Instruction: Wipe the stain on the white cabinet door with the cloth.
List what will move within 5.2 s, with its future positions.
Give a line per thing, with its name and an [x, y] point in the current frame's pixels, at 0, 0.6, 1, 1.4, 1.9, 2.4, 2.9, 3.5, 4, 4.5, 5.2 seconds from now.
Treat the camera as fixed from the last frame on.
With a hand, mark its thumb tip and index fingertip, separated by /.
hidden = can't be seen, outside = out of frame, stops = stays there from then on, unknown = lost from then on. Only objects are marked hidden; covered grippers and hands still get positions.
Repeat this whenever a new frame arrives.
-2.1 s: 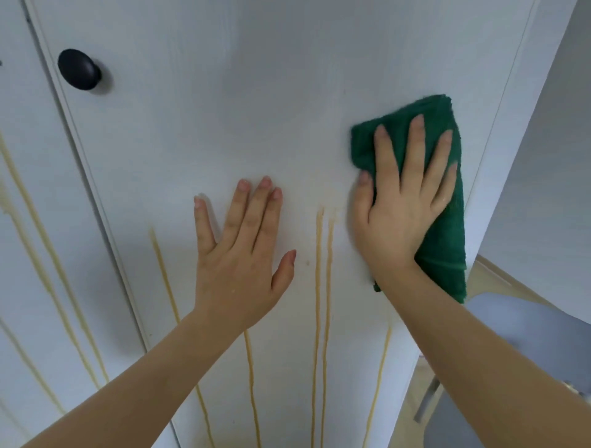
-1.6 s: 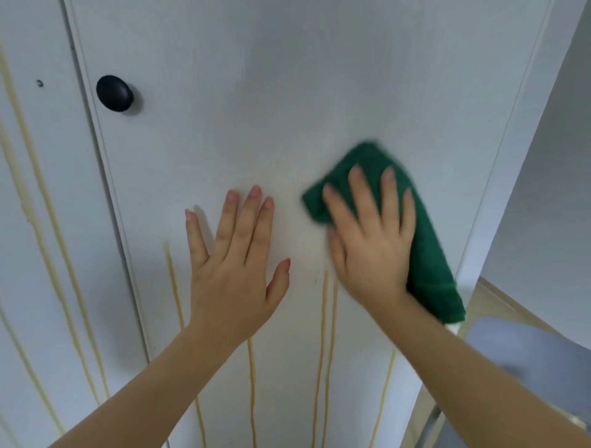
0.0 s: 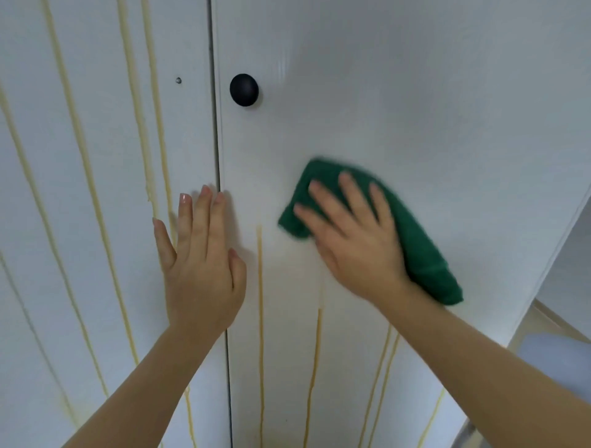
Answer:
green cleaning cloth: [371, 226] [314, 214] [318, 216] [321, 233] [304, 291] [435, 257] [422, 274] [516, 300] [507, 321] [483, 373] [457, 382]
left hand: [220, 243]/[205, 192] [193, 246]/[173, 193] [200, 252]/[183, 204] [209, 269]/[202, 222] [204, 272]/[201, 226] [214, 271]/[214, 224] [297, 252]/[305, 211] [354, 295]/[352, 253] [353, 309]/[353, 267] [349, 307]/[353, 267] [344, 314]/[349, 276]
right hand: [320, 219]/[303, 193] [271, 206]/[256, 177] [271, 212]/[255, 184] [272, 226]/[257, 199] [266, 286]/[245, 269] [381, 249]/[381, 219] [371, 272]/[362, 246] [465, 284]/[482, 257] [456, 307]/[464, 281] [432, 363]/[433, 338] [424, 362]/[446, 338]

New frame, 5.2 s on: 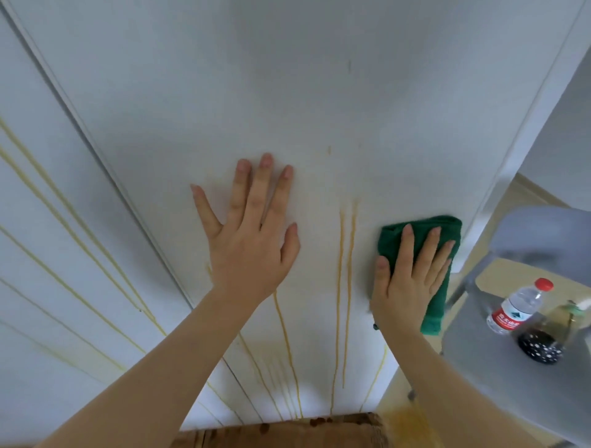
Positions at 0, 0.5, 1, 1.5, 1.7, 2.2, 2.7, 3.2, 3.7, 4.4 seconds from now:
green cleaning cloth: [420, 263] [357, 286] [368, 254] [361, 292] [371, 236] [341, 225] [309, 246] [266, 251] [260, 271] [305, 294]
left hand: [287, 213]/[280, 164] [280, 231]/[277, 181] [271, 235]/[270, 182] [265, 235]/[270, 184] [265, 237]/[269, 184] [235, 273]/[211, 218] [214, 272]/[190, 217] [177, 284]/[138, 234] [163, 295]/[124, 250] [221, 316]/[214, 276]
right hand: [386, 249]/[411, 220] [364, 252]/[407, 231] [352, 229]/[380, 195] [334, 284]/[340, 254] [338, 221]/[347, 187] [296, 212]/[297, 180] [282, 240]/[246, 221] [241, 246]/[205, 227] [234, 271]/[196, 259] [279, 293]/[253, 286]

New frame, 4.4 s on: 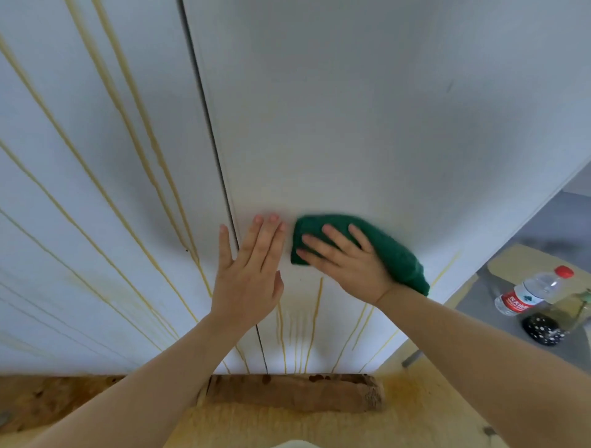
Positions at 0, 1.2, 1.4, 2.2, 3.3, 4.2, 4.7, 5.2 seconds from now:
green cleaning cloth: [360, 249] [439, 261] [449, 269] [365, 301] [266, 304] [268, 290] [252, 282] [280, 328]
left hand: [271, 264]/[279, 219] [332, 261]/[366, 223] [343, 266]/[378, 226] [325, 275]/[353, 238] [239, 289]/[241, 242] [213, 305]/[207, 258] [219, 306]/[218, 261] [286, 318]/[265, 305]
right hand: [333, 247]/[305, 237] [424, 263]/[408, 242] [443, 255]/[470, 234] [398, 287]/[410, 275] [295, 286]/[298, 283] [303, 272]/[320, 273] [275, 265]/[288, 262] [279, 317]/[271, 289]

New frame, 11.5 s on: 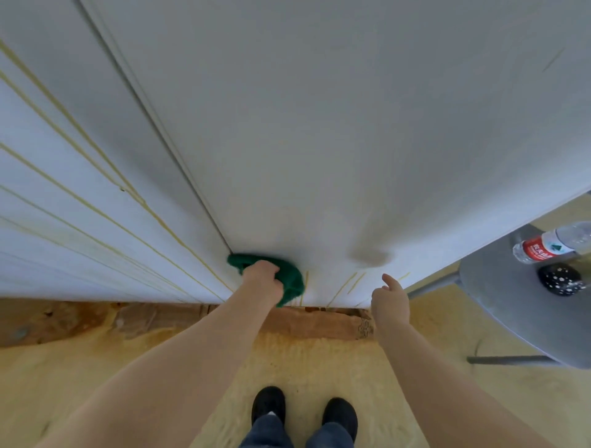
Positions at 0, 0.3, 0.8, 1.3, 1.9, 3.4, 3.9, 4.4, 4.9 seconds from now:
green cleaning cloth: [275, 274] [312, 280] [302, 287] [317, 380] [367, 317] [386, 295] [380, 294] [375, 295] [370, 301]
left hand: [271, 270]/[267, 258] [292, 266]/[288, 254] [293, 276]/[290, 262] [313, 369]/[315, 339] [342, 297]/[342, 272] [342, 285]/[341, 268] [331, 290]/[336, 278] [337, 295]/[336, 277] [343, 296]/[336, 275]
right hand: [382, 297]/[385, 273] [377, 289]/[376, 267] [355, 295]/[348, 294] [338, 385]/[350, 351] [378, 301]/[397, 288] [385, 288]/[388, 280] [386, 287]/[390, 279] [378, 293]/[383, 286] [374, 298]/[381, 290]

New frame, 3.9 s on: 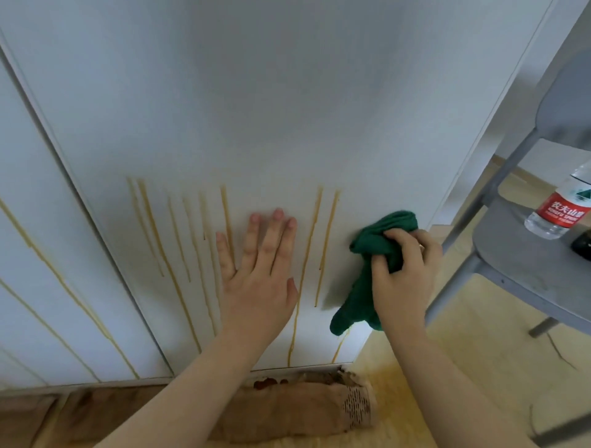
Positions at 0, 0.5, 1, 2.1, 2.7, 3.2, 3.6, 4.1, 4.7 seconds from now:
green cleaning cloth: [373, 268] [364, 284] [357, 307] [327, 346] [319, 359] [307, 383] [295, 387] [296, 384] [305, 305]
left hand: [283, 272]/[286, 214] [297, 289]/[288, 225] [306, 282]/[288, 226] [279, 294]/[287, 261] [280, 296]/[286, 263] [280, 296]/[286, 262] [281, 297]/[285, 263] [280, 297]/[284, 265] [274, 310]/[277, 264]
right hand: [380, 252]/[384, 234] [368, 279]/[375, 260] [363, 301]/[372, 283] [343, 334]/[353, 320] [342, 343]/[349, 340] [327, 369]/[326, 368] [310, 371]/[305, 369] [313, 370]/[314, 369] [313, 293]/[324, 289]

